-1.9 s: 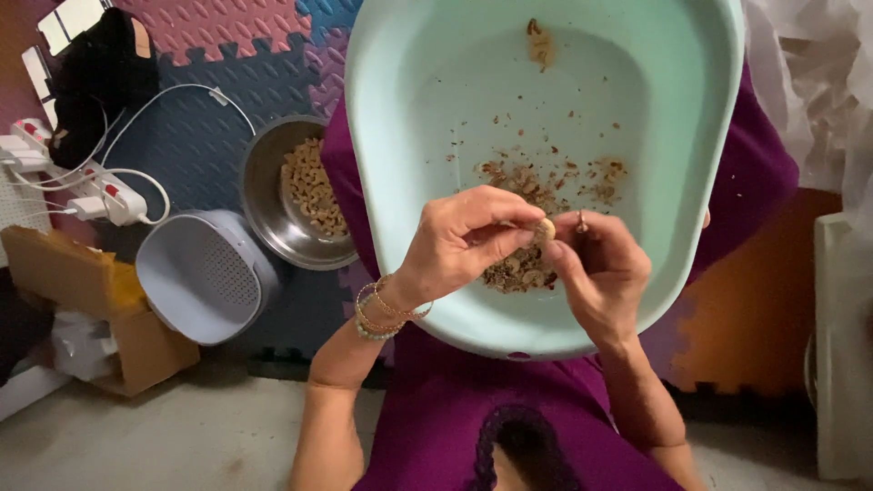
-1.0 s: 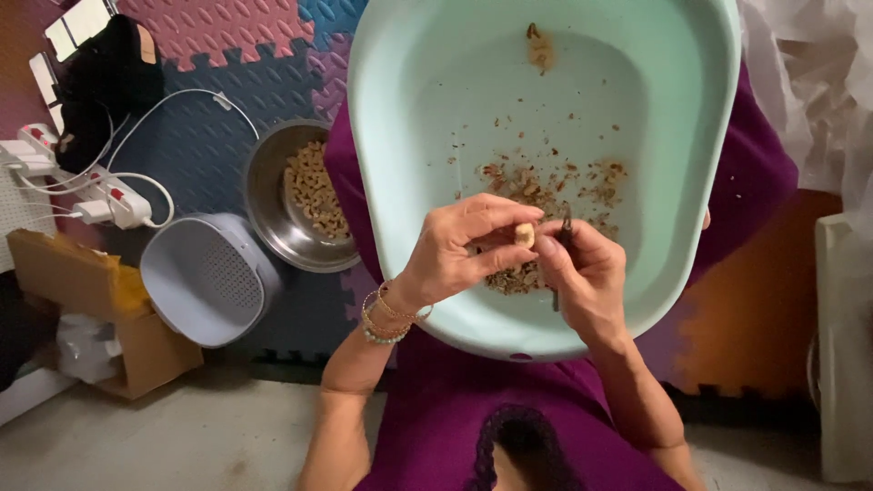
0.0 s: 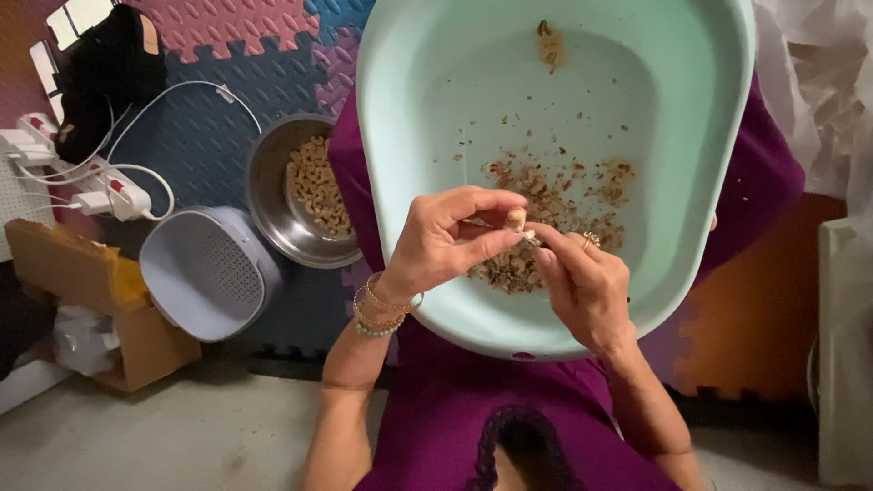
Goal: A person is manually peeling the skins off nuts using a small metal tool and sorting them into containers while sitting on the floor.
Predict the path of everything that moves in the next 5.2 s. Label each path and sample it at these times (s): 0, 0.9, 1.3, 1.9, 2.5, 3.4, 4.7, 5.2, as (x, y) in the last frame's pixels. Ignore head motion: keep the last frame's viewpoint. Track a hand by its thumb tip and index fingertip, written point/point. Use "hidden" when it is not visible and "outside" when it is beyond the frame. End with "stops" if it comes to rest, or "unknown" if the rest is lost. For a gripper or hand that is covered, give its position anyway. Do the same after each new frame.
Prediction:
small metal peeling knife with dark handle: (542, 244) (541, 243) (541, 244) (540, 242) (557, 227) (544, 244) (542, 240) (549, 240)
right hand: (546, 250)/(529, 229) (547, 243)/(534, 223) (546, 248)/(530, 233) (544, 246)/(527, 230) (559, 229)/(543, 213) (550, 246)/(532, 229) stops

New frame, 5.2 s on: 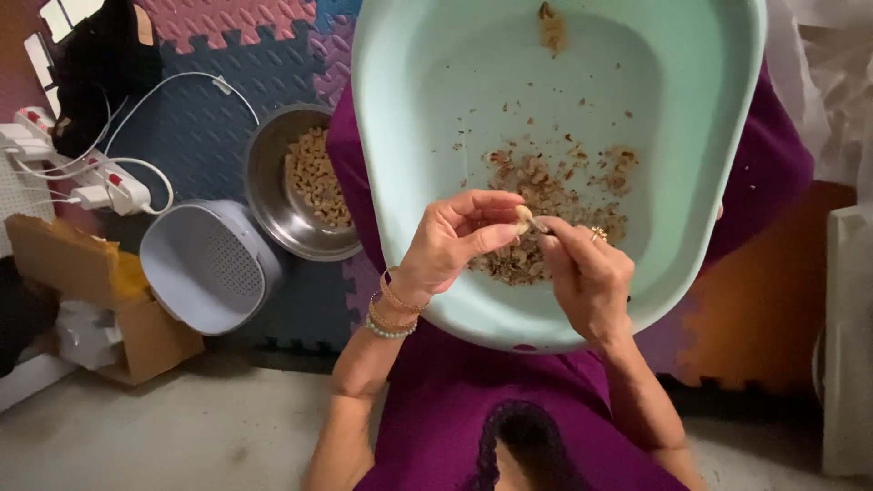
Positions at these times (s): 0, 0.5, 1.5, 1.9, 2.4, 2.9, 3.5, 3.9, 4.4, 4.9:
left hand: (514, 231)/(519, 198) (521, 237)/(514, 203) (517, 230)/(519, 203) (518, 233)/(518, 204) (514, 239)/(521, 215) (520, 235)/(522, 206) (519, 233)/(526, 205) (521, 237)/(524, 212) (519, 235)/(528, 215) (524, 247)/(529, 219)

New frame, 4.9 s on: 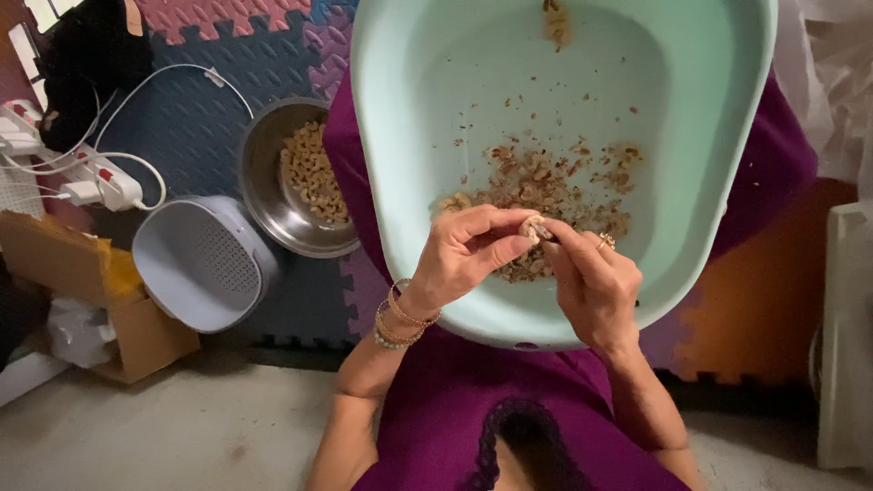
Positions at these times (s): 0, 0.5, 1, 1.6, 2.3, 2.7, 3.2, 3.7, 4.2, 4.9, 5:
small metal peeling knife with dark handle: (551, 237) (568, 226) (551, 232) (548, 242) (555, 243) (548, 245) (553, 241) (544, 247) stops
right hand: (558, 241)/(544, 224) (573, 229)/(557, 211) (562, 233)/(551, 211) (562, 244)/(544, 224) (564, 244)/(550, 232) (558, 245)/(544, 233) (560, 241)/(545, 230) (549, 247)/(537, 237) (547, 242)/(535, 232) stops

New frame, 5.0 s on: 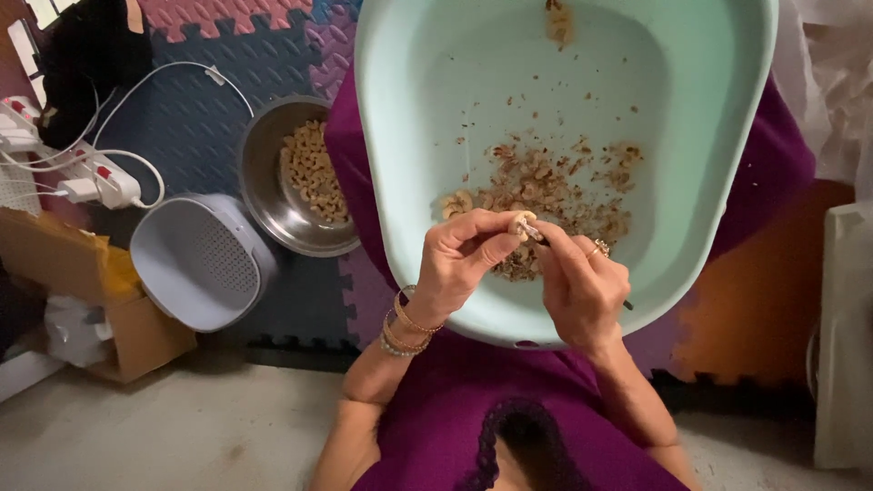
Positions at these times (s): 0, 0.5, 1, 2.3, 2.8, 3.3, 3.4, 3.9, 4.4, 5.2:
right hand: (549, 243)/(537, 227) (552, 250)/(537, 236) (551, 245)/(536, 230) (569, 236)/(550, 227) (553, 244)/(537, 233) (549, 242)/(537, 233) (560, 242)/(539, 234) (554, 239)/(535, 224) (551, 242)/(536, 226) (560, 239)/(546, 229)

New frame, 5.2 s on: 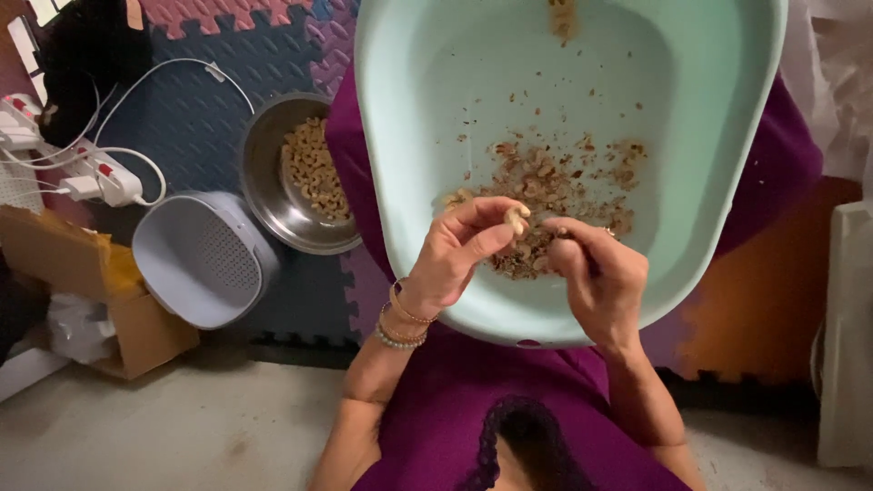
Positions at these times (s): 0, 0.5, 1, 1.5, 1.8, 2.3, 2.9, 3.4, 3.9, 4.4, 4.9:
pale cashew nut: (517, 218) (528, 228) (530, 234) (512, 208) (515, 206) (516, 219) (529, 229) (522, 214) (520, 212) (527, 228) (536, 236)
small metal peeling knife with dark handle: (561, 232) (574, 247) (574, 238) (540, 233) (542, 231) (542, 221) (555, 222) (548, 233) (546, 239) (560, 208) (560, 224)
left hand: (510, 227)/(519, 206) (527, 250)/(529, 227) (520, 234)/(525, 219) (508, 225)/(504, 208) (520, 227)/(508, 210) (513, 233)/(508, 222) (528, 255)/(521, 232) (516, 233)/(516, 219) (514, 235)/(512, 221) (520, 243)/(520, 233) (523, 246)/(527, 227)
right hand: (562, 236)/(548, 226) (542, 237)/(543, 231) (535, 234)/(533, 229) (547, 234)/(534, 214) (547, 235)/(532, 212) (546, 225)/(529, 207) (537, 237)/(533, 220) (555, 234)/(540, 216) (555, 239)/(541, 219) (564, 214)/(553, 197) (536, 244)/(536, 224)

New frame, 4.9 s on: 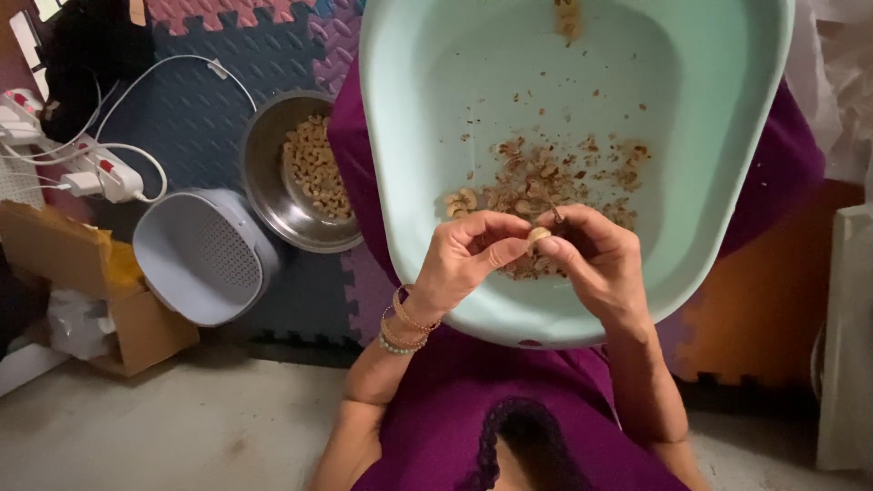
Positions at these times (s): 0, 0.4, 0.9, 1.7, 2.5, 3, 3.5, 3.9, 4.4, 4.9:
pale cashew nut: (537, 237) (536, 230) (524, 219) (525, 224) (516, 223) (515, 226) (514, 233) stops
small metal peeling knife with dark handle: (562, 225) (568, 220) (551, 240) (552, 225) (546, 236) (542, 245) (537, 244) (543, 254) (540, 251) (547, 247)
left hand: (524, 247)/(529, 228) (528, 248)/(532, 220) (526, 241)/(520, 209) (531, 243)/(520, 214) (501, 227)/(513, 210) (502, 230)/(514, 208) (506, 242)/(512, 217) (512, 254)/(518, 223) (510, 254)/(514, 225) (507, 248)/(515, 222)
right hand: (538, 245)/(537, 225) (548, 231)/(543, 218) (555, 244)/(542, 225) (563, 230)/(549, 210) (552, 239)/(537, 224) (544, 249)/(532, 240) (539, 247)/(529, 235) (547, 256)/(534, 253) (550, 248)/(531, 236) (557, 250)/(542, 240)

